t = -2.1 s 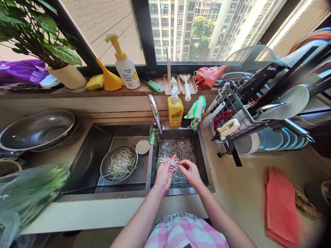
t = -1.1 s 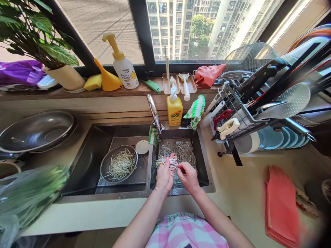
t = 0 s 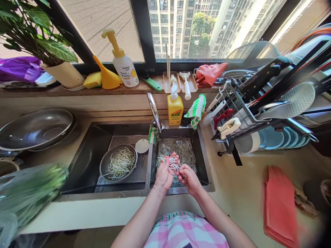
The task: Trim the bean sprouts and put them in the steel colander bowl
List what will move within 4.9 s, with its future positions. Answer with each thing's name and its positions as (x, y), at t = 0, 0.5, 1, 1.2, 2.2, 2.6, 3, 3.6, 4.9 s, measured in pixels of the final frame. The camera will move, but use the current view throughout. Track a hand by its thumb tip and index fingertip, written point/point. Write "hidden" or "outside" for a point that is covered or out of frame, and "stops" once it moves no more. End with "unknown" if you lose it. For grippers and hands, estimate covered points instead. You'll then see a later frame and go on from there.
handful of bean sprouts: (170, 161) (165, 160) (161, 164) (166, 166) (171, 172) (173, 171) (170, 174) (167, 168) (173, 172)
left hand: (169, 158)/(169, 157) (164, 156)/(164, 155) (163, 162)/(164, 158) (169, 165)/(171, 158) (177, 172)/(178, 171) (178, 174)/(179, 175) (173, 176)/(179, 175) (167, 168)/(171, 158) (175, 170)/(179, 165)

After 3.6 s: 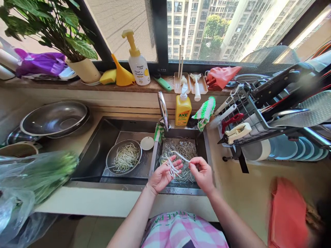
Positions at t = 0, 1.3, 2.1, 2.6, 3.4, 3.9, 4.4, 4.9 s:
handful of bean sprouts: (171, 167) (177, 171) (177, 174) (177, 178) (134, 165) (128, 156) hidden hidden
handful of bean sprouts: hidden hidden hidden hidden hidden hidden (179, 157) (183, 163)
left hand: (172, 167)/(176, 157) (180, 169)/(183, 165) (186, 174)/(186, 173) (184, 178)/(183, 177) (137, 162)/(138, 160) (129, 162)/(128, 159) (164, 173)/(166, 171) (186, 168)/(187, 168)
right hand: (191, 164)/(191, 165) (185, 163)/(184, 165) (181, 168)/(182, 169) (180, 172)/(182, 172) (186, 167)/(187, 165) (176, 157)/(179, 157) (180, 160)/(179, 163) (183, 165)/(181, 171)

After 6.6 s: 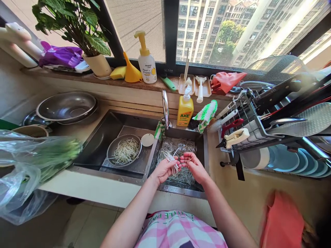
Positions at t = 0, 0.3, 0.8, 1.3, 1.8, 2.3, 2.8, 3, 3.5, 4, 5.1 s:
left hand: (178, 162)/(178, 159) (179, 162)/(179, 160) (179, 160)/(178, 159) (177, 158)/(177, 159) (173, 155)/(175, 155) (172, 155)/(173, 155) (172, 155)/(174, 155) (173, 154)/(173, 154) stops
right hand: (185, 160)/(183, 155) (184, 162)/(184, 160) (180, 166)/(180, 163) (183, 162)/(181, 162) (181, 168)/(181, 169) (183, 165)/(183, 167) (181, 166)/(180, 169) (184, 164)/(184, 167) (179, 167)/(177, 167) (179, 167)/(178, 166) (181, 167)/(181, 168)

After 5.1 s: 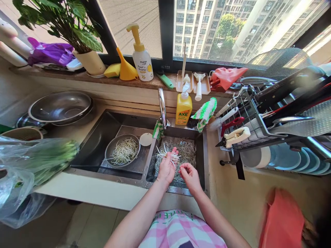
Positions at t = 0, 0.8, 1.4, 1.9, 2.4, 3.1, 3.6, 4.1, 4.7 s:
handful of bean sprouts: (169, 156) (172, 159) (164, 155) (174, 171) (168, 157) (170, 159) (175, 167) stops
left hand: (171, 153)/(173, 153) (173, 154)/(174, 154) (165, 150)/(166, 151) (180, 170)/(181, 170) (174, 158)/(174, 158) (176, 159)/(175, 159) (178, 168)/(180, 169) (182, 166)/(180, 167) (183, 167)/(180, 168)
right hand: (180, 168)/(180, 168) (181, 166)/(179, 164) (185, 179)/(187, 181) (185, 171)/(186, 172) (187, 164)/(187, 165) (182, 172)/(183, 174) (188, 157)/(184, 156) (187, 156)/(186, 156) (184, 162)/(182, 162)

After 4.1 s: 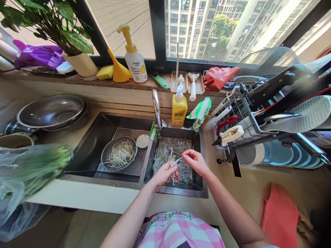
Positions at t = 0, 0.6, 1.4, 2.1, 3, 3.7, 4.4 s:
handful of bean sprouts: (173, 167) (173, 167) (171, 171) (172, 169) (167, 156) (165, 164) (166, 161)
left hand: (178, 166)/(177, 168) (179, 167)/(177, 169) (179, 167)/(176, 170) (177, 169)/(175, 171) (165, 155)/(174, 159) (166, 158)/(166, 159) (170, 158)/(171, 159)
right hand: (183, 156)/(183, 156) (180, 162)/(178, 163) (174, 163)/(172, 165) (177, 163)/(175, 164) (169, 165)/(168, 168) (187, 161)/(188, 163) (177, 162)/(177, 162)

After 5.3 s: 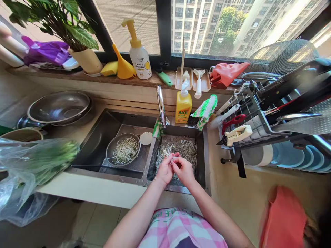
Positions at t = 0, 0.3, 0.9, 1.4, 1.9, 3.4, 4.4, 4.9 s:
handful of bean sprouts: (169, 155) (174, 159) (169, 156) (170, 159) (172, 159) (173, 162) (173, 164) (174, 166)
left hand: (173, 155)/(174, 155) (172, 154)/(173, 154) (165, 151)/(167, 151) (168, 153)/(171, 153) (169, 153)/(173, 153) (170, 156)/(172, 155) (172, 159)/(175, 157) (175, 159)/(180, 157)
right hand: (175, 164)/(173, 165) (179, 164)/(179, 167) (182, 164)/(182, 164) (181, 162)/(177, 159) (180, 163)/(179, 163) (185, 163)/(180, 160) (179, 165)/(175, 164) (185, 156)/(184, 157)

